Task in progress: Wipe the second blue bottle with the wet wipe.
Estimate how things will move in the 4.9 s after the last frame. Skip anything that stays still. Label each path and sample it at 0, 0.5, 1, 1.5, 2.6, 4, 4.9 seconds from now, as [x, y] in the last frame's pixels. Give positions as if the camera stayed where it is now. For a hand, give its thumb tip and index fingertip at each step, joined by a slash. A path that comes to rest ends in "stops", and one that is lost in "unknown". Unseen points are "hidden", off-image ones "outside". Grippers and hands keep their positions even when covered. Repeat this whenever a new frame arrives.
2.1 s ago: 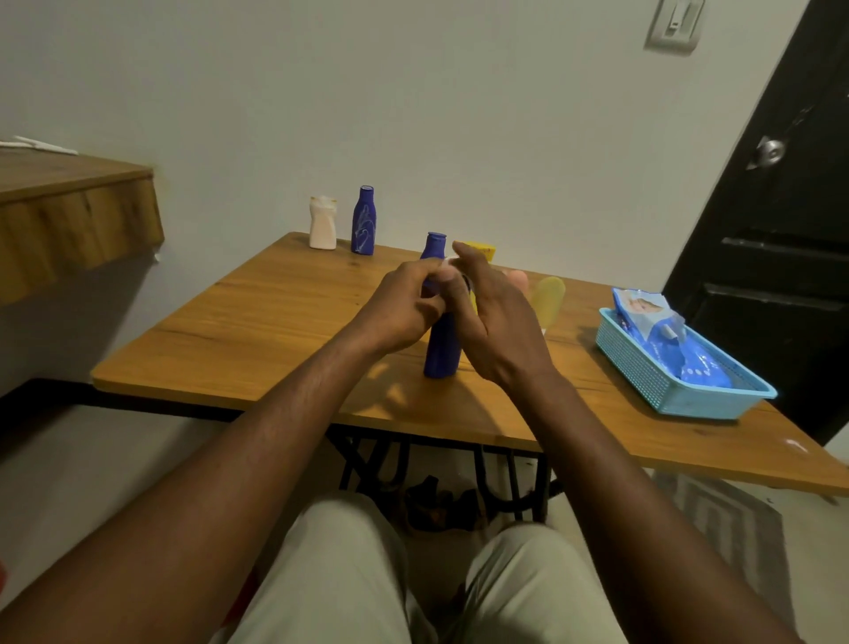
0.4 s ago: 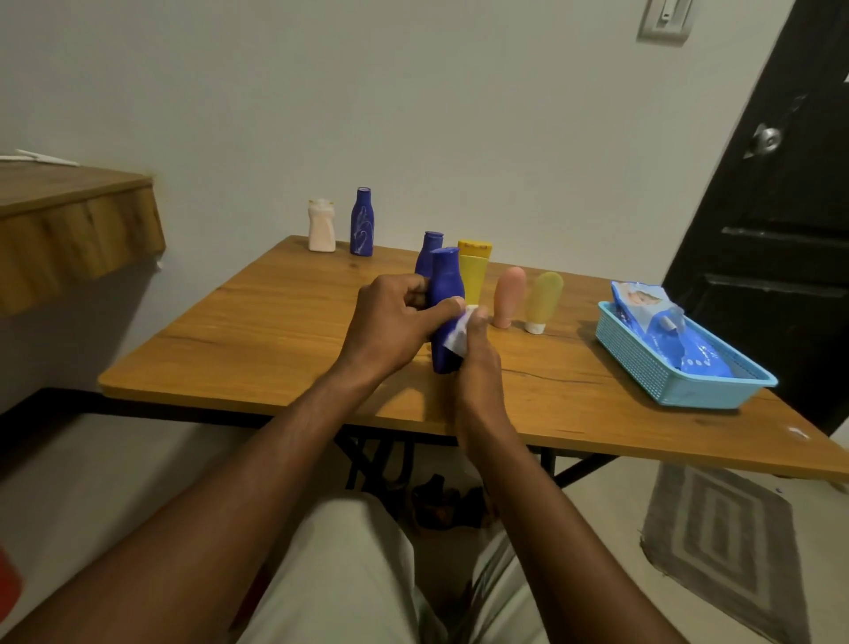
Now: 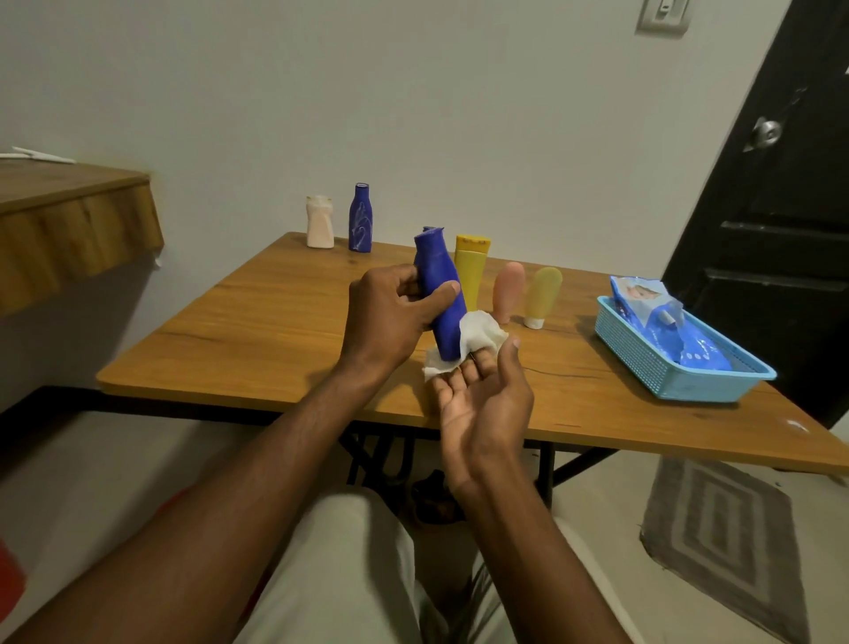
blue plastic bottle: [440, 289] [437, 293] [444, 290] [432, 270] [405, 282] [374, 237] [383, 264]
white wet wipe: [471, 339] [449, 337] [471, 334] [450, 340] [438, 345] [449, 308] [420, 289]
left hand: [452, 287]/[439, 280] [451, 288]/[435, 281] [448, 281]/[435, 274] [444, 266]/[428, 260] [415, 268]/[394, 272] [376, 230]/[379, 214] [379, 262]/[387, 242]
right hand: [505, 337]/[468, 328] [459, 322]/[453, 305] [501, 307]/[457, 316] [466, 322]/[459, 317] [439, 346]/[444, 326] [456, 320]/[471, 300] [426, 299]/[433, 287]

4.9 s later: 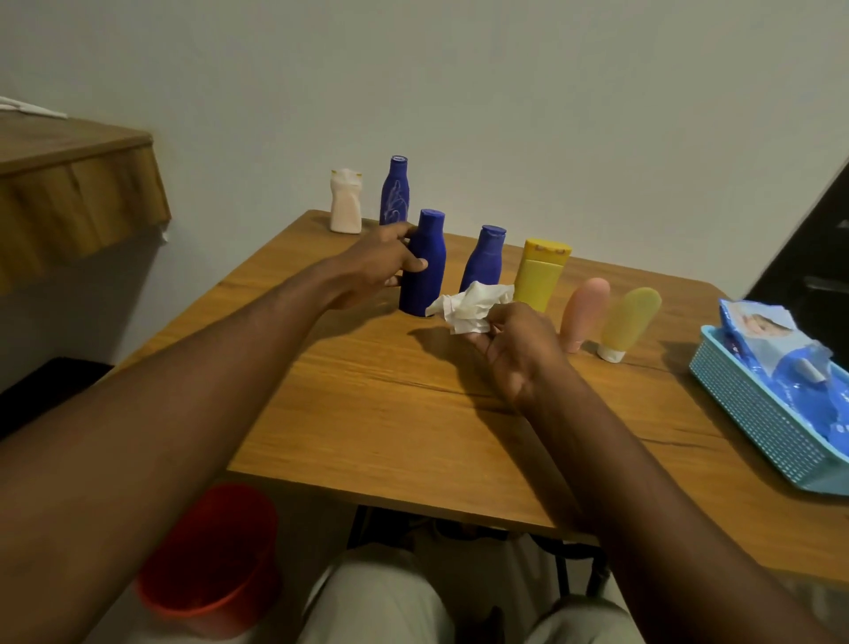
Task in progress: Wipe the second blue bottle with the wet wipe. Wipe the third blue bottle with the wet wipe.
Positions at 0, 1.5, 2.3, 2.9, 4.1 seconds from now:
blue plastic bottle: [423, 266] [429, 246] stops
blue plastic bottle: [394, 194] [394, 194] [381, 166] [358, 204] [479, 404]
white wet wipe: [471, 307] [446, 146] [451, 148] [416, 167] [493, 357]
left hand: [420, 268]/[430, 240] [386, 155]/[373, 129] [397, 132]/[387, 130] [385, 133]/[359, 134] [509, 304]/[460, 303]
right hand: [480, 324]/[488, 303] [457, 151]/[447, 141] [465, 150]/[453, 146] [437, 179]/[411, 164] [440, 384]/[466, 313]

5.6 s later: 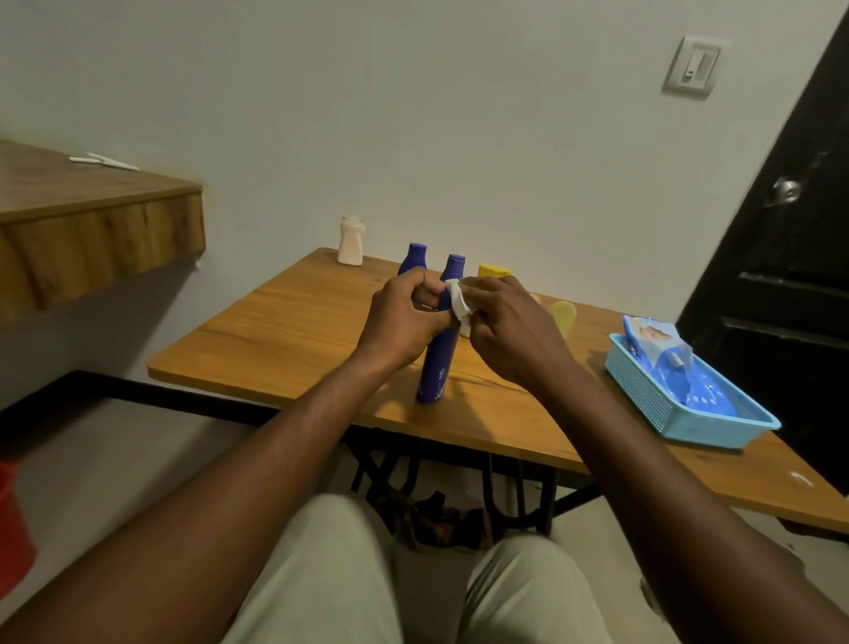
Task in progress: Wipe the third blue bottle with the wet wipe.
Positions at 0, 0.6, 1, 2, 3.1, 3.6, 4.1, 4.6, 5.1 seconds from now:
white wet wipe: [459, 304] [458, 309] [467, 305] [442, 373] [441, 397] [445, 392] [449, 385] [450, 378] [460, 346]
left hand: [459, 314]/[444, 287] [455, 315]/[442, 290] [461, 313]/[444, 291] [467, 314]/[442, 294] [463, 322]/[443, 304] [451, 348]/[434, 338] [447, 346]/[435, 341] [451, 347]/[438, 339] [446, 348]/[443, 339]
right hand: [473, 316]/[458, 302] [477, 323]/[456, 283] [464, 308]/[445, 304] [446, 367]/[446, 360] [448, 389]/[447, 388] [451, 387]/[450, 377] [458, 374]/[451, 367] [475, 331]/[430, 337] [485, 328]/[446, 321]

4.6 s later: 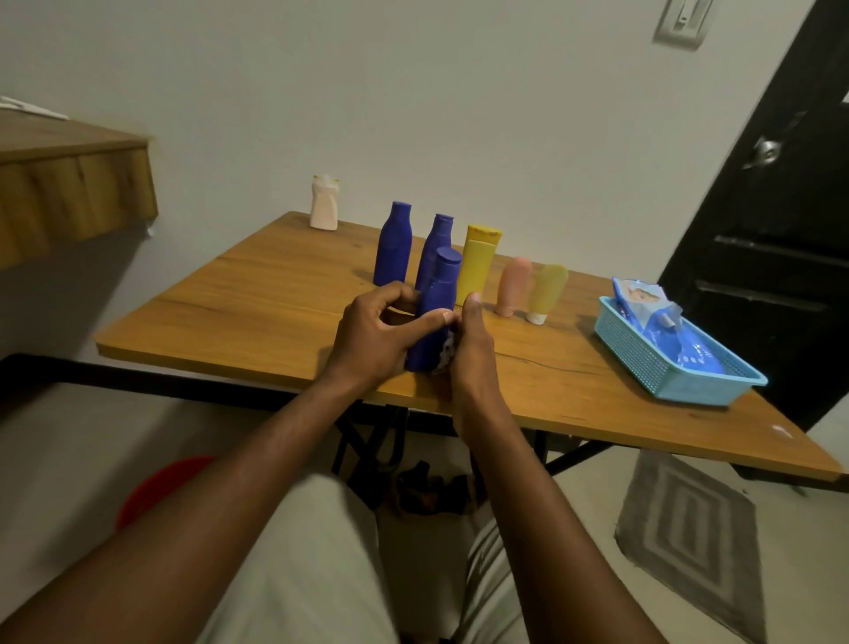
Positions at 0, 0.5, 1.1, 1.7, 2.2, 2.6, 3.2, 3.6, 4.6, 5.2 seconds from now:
blue plastic bottle: [435, 308] [436, 309] [437, 309] [436, 305] [436, 308] [436, 309] [436, 308] [436, 308] [434, 300] [448, 261]
white wet wipe: [447, 345] [460, 309] [462, 311] [448, 332] [443, 345] [445, 340] [447, 333] [449, 328] [458, 301] [453, 293]
left hand: [447, 312]/[431, 303] [442, 313]/[437, 304] [439, 314]/[440, 305] [444, 311]/[428, 277] [445, 312]/[431, 276] [445, 315]/[433, 277] [445, 318]/[434, 278] [441, 318]/[436, 285] [440, 319]/[436, 292] [432, 325]/[436, 292]
right hand: [473, 293]/[424, 301] [486, 289]/[444, 282] [498, 281]/[450, 282] [471, 300]/[432, 298] [465, 307]/[424, 304] [476, 281]/[419, 290] [479, 280]/[420, 294] [493, 281]/[438, 287] [443, 300]/[432, 283] [398, 341]/[422, 297]

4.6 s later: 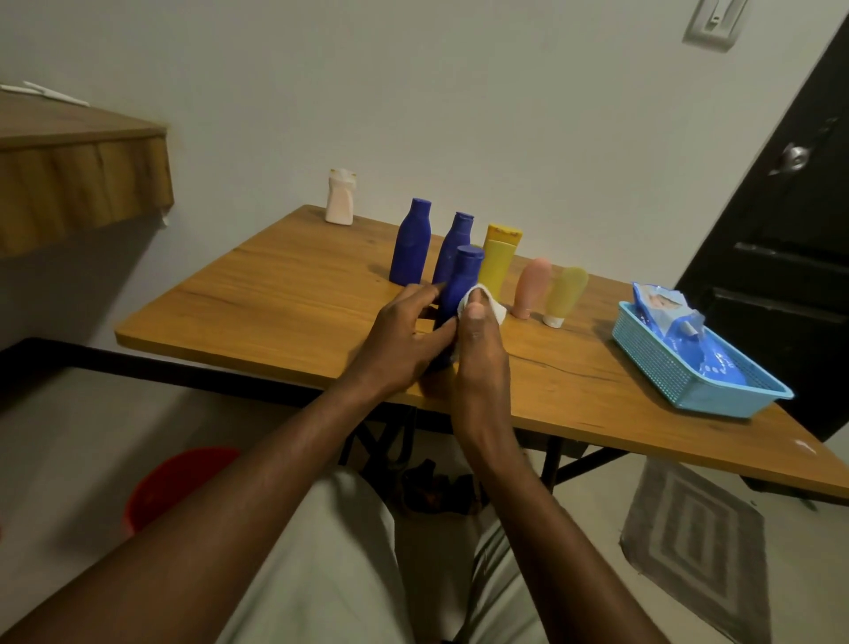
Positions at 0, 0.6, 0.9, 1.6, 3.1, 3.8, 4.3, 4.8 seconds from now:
blue plastic bottle: [455, 300] [471, 261] [447, 304] [450, 314] [462, 281] [451, 300] [436, 291] [416, 287]
white wet wipe: [483, 303] [478, 294] [486, 262] [486, 229] [474, 294] [471, 342] [460, 326] [453, 331]
left hand: [461, 320]/[457, 292] [452, 326]/[457, 292] [448, 322]/[454, 293] [460, 328]/[462, 292] [455, 324]/[458, 301] [449, 308]/[444, 274] [449, 316]/[433, 283] [434, 300]/[414, 281]
right hand: [468, 301]/[455, 283] [421, 342]/[445, 297] [430, 304]/[462, 253] [451, 265]/[459, 250] [439, 305]/[467, 274] [500, 310]/[465, 319] [467, 322]/[470, 308] [458, 330]/[465, 318]

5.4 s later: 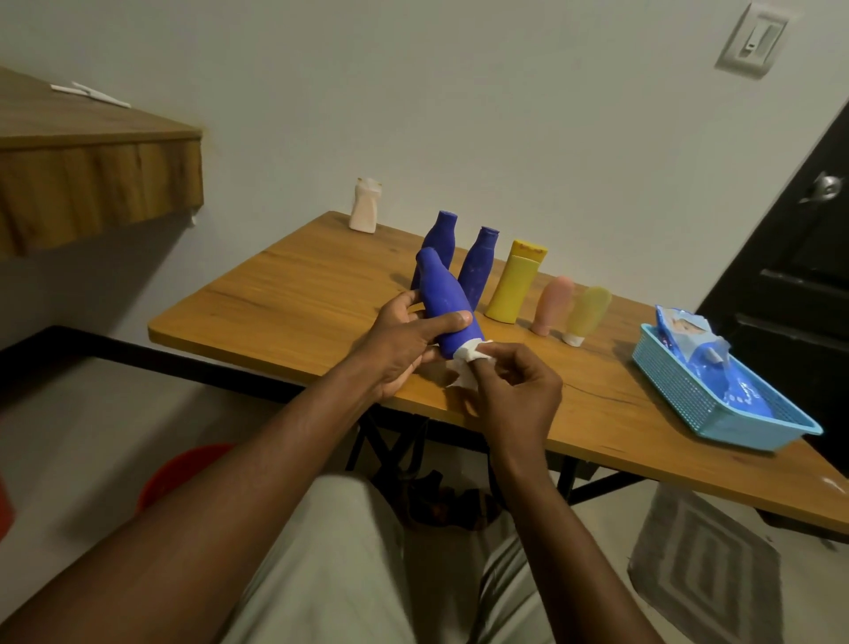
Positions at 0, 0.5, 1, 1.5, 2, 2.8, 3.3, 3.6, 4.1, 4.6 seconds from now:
blue plastic bottle: [448, 303] [450, 301] [459, 311] [463, 323] [469, 324] [497, 313] [487, 326] [473, 317] [472, 319] [440, 307]
white wet wipe: [467, 363] [486, 321] [472, 329] [486, 310] [496, 294] [493, 332] [515, 330] [478, 365] [497, 321] [460, 365]
left hand: [468, 319]/[440, 294] [470, 319]/[444, 284] [465, 306]/[454, 291] [470, 309]/[462, 293] [476, 312]/[466, 292] [484, 365]/[481, 305] [483, 352]/[481, 300] [482, 341]/[464, 280] [486, 338]/[466, 281] [477, 305]/[466, 295]
right hand: [473, 356]/[477, 346] [481, 347]/[480, 319] [466, 347]/[468, 322] [480, 327]/[480, 313] [498, 301]/[497, 287] [480, 355]/[476, 330] [520, 330]/[518, 321] [482, 351]/[485, 343] [504, 312]/[500, 301] [457, 365]/[455, 352]

